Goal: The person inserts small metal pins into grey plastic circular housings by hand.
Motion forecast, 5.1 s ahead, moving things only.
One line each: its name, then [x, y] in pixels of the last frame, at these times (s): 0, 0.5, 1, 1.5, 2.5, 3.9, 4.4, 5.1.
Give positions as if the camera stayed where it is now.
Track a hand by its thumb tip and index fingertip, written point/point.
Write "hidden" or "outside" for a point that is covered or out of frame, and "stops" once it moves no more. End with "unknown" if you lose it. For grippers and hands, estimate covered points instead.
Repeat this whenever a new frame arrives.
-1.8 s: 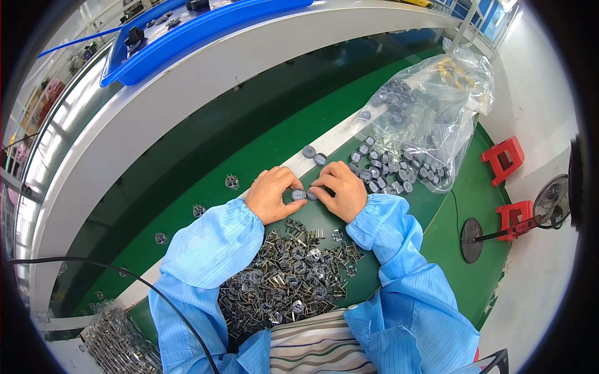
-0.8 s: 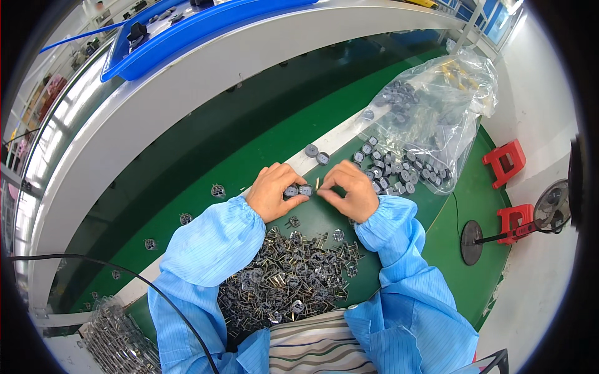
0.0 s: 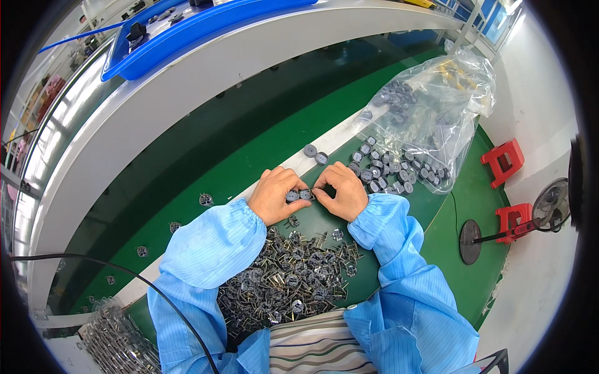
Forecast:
grey round plastic housing: [305, 194] [305, 196] [304, 197] [304, 197] [274, 162] [234, 176] stops
grey round plastic housing: [292, 195] [294, 197] [294, 198] [294, 198] [276, 199] [302, 197] [301, 197] hidden
grey round plastic housing: [321, 158] [321, 158] [321, 158] [321, 158] [321, 158] [321, 158] [321, 158] [302, 184]
grey round plastic housing: [310, 151] [310, 151] [310, 151] [310, 151] [310, 151] [310, 151] [310, 151] [292, 173]
small metal pin insert: [292, 222] [292, 222] [292, 222] [292, 222] [292, 222] [311, 196] [303, 195] hidden
left hand: [306, 206]/[302, 190] [308, 205]/[302, 190] [307, 206]/[301, 191] [307, 206]/[302, 192] [278, 170]/[270, 159] [308, 212]/[300, 192] [308, 209]/[298, 191] [281, 173]/[279, 151]
right hand: [318, 191]/[322, 188] [310, 194]/[317, 191] [310, 193]/[317, 189] [312, 194]/[320, 192] [297, 222]/[294, 211] [312, 192]/[316, 188] [307, 195]/[314, 191] [312, 190]/[306, 179]

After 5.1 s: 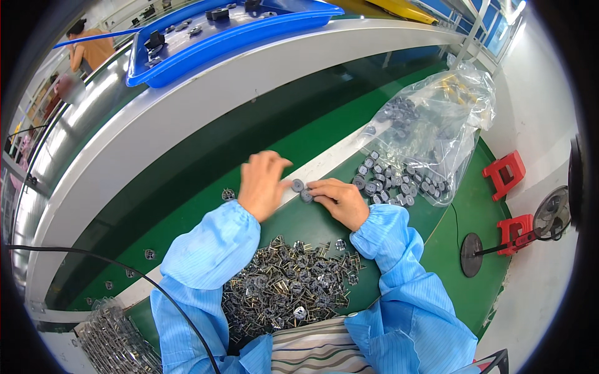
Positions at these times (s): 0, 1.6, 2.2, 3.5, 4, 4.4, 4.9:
grey round plastic housing: [307, 195] [313, 207] [319, 209] [312, 191] [274, 173] stops
grey round plastic housing: [298, 185] [299, 209] [301, 211] [291, 216] [291, 216] [302, 203] [307, 200]
small metal pin insert: hidden [334, 203] [321, 206] hidden hidden hidden hidden
small metal pin insert: hidden hidden hidden hidden hidden [316, 217] [324, 203]
left hand: [287, 184]/[287, 163] [313, 222]/[310, 206] [313, 222]/[310, 206] [306, 205]/[303, 189] [286, 225]/[299, 206] [307, 216]/[310, 201] [311, 205]/[311, 198]
right hand: [317, 201]/[311, 191] [339, 209]/[330, 196] [325, 205]/[327, 200] [322, 217]/[328, 209] [306, 253]/[297, 247] [321, 214]/[319, 213] [329, 204]/[333, 198]

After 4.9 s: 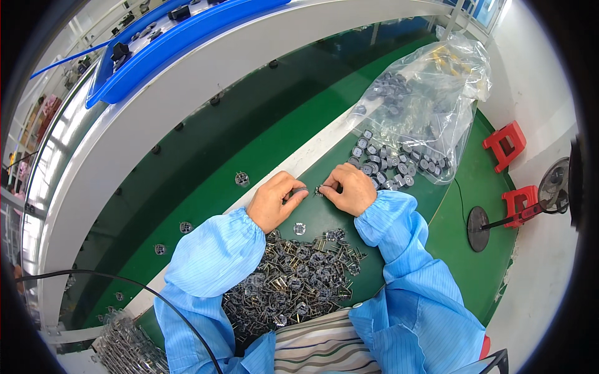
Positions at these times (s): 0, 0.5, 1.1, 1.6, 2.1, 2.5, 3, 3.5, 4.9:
grey round plastic housing: [299, 191] [299, 196] [302, 200] [300, 198] [252, 167] [238, 190] [213, 233] stops
small metal pin insert: [318, 191] [323, 195] [305, 199] [301, 196] hidden hidden hidden hidden hidden
left hand: [304, 195]/[303, 187] [299, 207]/[308, 190] [307, 211]/[300, 195] [308, 209]/[300, 194] [269, 168]/[263, 148] [283, 196]/[285, 176] [273, 235]/[272, 208] [259, 231]/[257, 202] [195, 286]/[190, 278]
right hand: [324, 192]/[328, 185] [323, 193]/[325, 189] [309, 197]/[315, 193] [310, 199]/[313, 192] [355, 168]/[354, 155] [335, 172]/[332, 165] [318, 194]/[316, 192] [307, 198]/[308, 196] [300, 193]/[300, 192]

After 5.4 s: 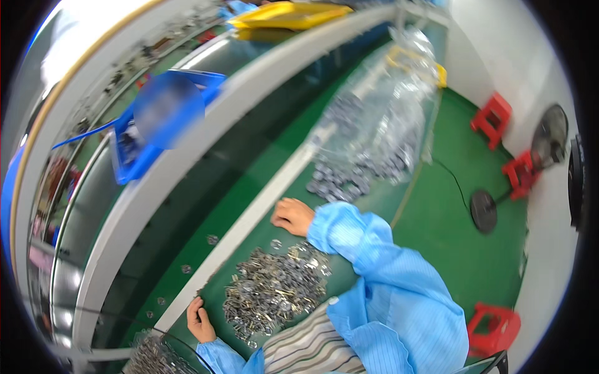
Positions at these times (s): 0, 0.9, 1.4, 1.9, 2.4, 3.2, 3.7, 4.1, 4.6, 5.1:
small metal pin insert: hidden hidden hidden hidden hidden [278, 234] [285, 224] [260, 235] stops
left hand: [201, 307]/[202, 302] [199, 307]/[198, 303] [207, 302]/[207, 302] [222, 294]/[216, 286] [256, 257]/[254, 244] [257, 242]/[250, 232] [261, 246]/[254, 234] stops
right hand: [276, 225]/[276, 222] [306, 264]/[297, 241] [311, 246]/[304, 237] [321, 192]/[311, 177] [288, 198]/[280, 189] [284, 239]/[280, 235] [285, 226]/[278, 223] [260, 233]/[261, 229] stops

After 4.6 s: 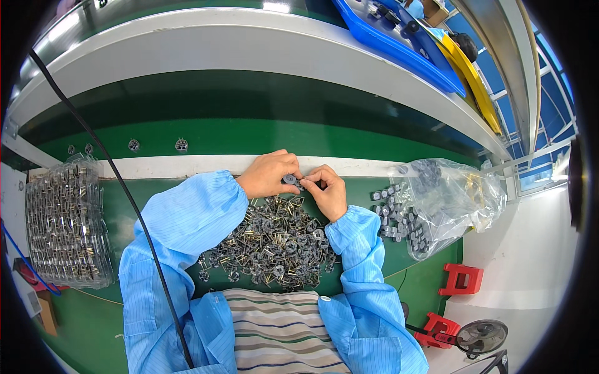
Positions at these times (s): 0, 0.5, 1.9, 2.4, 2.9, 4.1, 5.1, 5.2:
grey round plastic housing: [299, 183] [299, 183] [292, 153] [209, 134] stops
grey round plastic housing: [289, 179] [289, 179] [280, 179] [272, 179] [298, 179] stops
grey round plastic housing: hidden hidden hidden hidden [339, 193] [333, 181] [324, 180] [323, 178]
grey round plastic housing: hidden hidden hidden hidden [318, 173] [334, 188] hidden hidden
left hand: [297, 193]/[299, 178] [297, 193]/[298, 179] [285, 158]/[284, 146] [262, 185]/[281, 173] [294, 187]/[298, 175] [307, 187]/[314, 176] stops
right hand: [303, 181]/[308, 181] [303, 181]/[310, 183] [322, 203]/[321, 192] [375, 209]/[382, 198] [326, 192]/[324, 186] [300, 208]/[301, 195] [320, 205]/[321, 201] [320, 204]/[322, 200]

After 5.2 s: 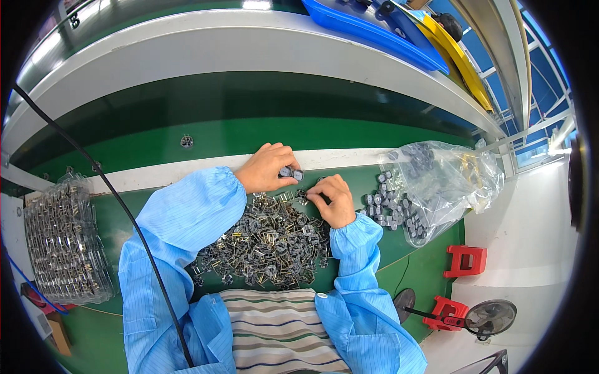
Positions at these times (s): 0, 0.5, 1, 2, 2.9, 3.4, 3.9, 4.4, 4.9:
grey round plastic housing: [285, 172] [287, 175] [287, 175] [271, 171] [283, 177] [292, 182] [292, 182] [264, 139] [251, 139]
grey round plastic housing: [297, 175] [296, 181] [295, 179] [253, 130] [226, 134] stops
grey round plastic housing: hidden hidden hidden hidden hidden hidden hidden [320, 182] [299, 183]
small metal pin insert: [303, 195] [301, 179] [299, 179] hidden hidden hidden hidden hidden hidden
small metal pin insert: hidden hidden hidden [307, 178] [303, 183] [304, 181] [295, 182] hidden hidden
left hand: [294, 184]/[296, 171] [294, 189]/[297, 175] [294, 191]/[297, 177] [252, 137]/[251, 122] [292, 186]/[298, 176] [294, 195]/[294, 174] [292, 193]/[292, 176] [270, 148]/[267, 135] [296, 193]/[304, 180]
right hand: [309, 199]/[311, 195] [304, 181]/[308, 179] [302, 181]/[308, 180] [307, 187]/[310, 184] [308, 183]/[312, 181] [309, 179]/[314, 178] [299, 181]/[303, 179] [320, 189]/[322, 175] [311, 197]/[311, 191]

